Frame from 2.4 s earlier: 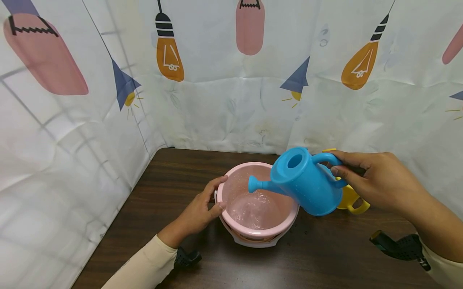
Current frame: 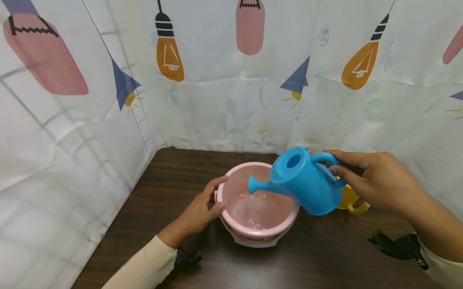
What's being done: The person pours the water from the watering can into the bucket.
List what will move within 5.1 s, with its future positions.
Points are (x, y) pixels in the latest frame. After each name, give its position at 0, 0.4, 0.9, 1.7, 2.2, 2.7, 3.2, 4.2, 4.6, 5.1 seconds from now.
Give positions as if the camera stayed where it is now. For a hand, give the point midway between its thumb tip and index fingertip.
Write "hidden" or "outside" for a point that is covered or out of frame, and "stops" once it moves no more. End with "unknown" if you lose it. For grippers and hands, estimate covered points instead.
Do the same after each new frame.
right hand: (328, 163) (327, 162) (325, 162) (323, 162) (323, 161) (322, 161) (321, 161) stops

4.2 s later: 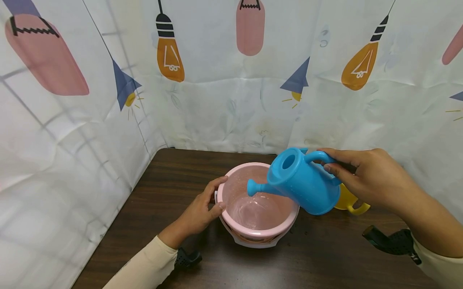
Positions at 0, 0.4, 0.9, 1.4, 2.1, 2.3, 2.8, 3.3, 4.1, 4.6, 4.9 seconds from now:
right hand: (321, 161) (320, 161) (318, 161) (317, 161) (315, 160) (314, 159) (313, 159) (311, 159) (306, 158) (302, 157) (300, 156)

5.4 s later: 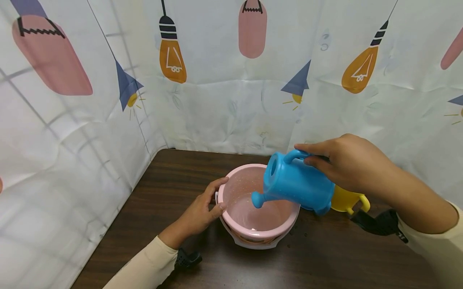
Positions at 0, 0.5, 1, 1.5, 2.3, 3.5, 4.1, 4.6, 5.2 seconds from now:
large blue watering can: (300, 181) (299, 181) (297, 179) (296, 178) (296, 177) (310, 182) (318, 185) (325, 191) (354, 186)
right hand: (295, 157) (289, 157) (284, 157) (281, 157) (282, 155) (330, 166) (350, 178) (359, 190) (390, 191)

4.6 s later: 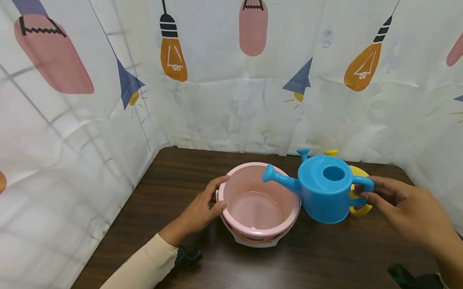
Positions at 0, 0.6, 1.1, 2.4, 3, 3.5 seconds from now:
large blue watering can: (326, 190) (356, 185) (381, 178) hidden (398, 179) (390, 184)
right hand: (361, 189) (392, 191) (418, 188) unknown

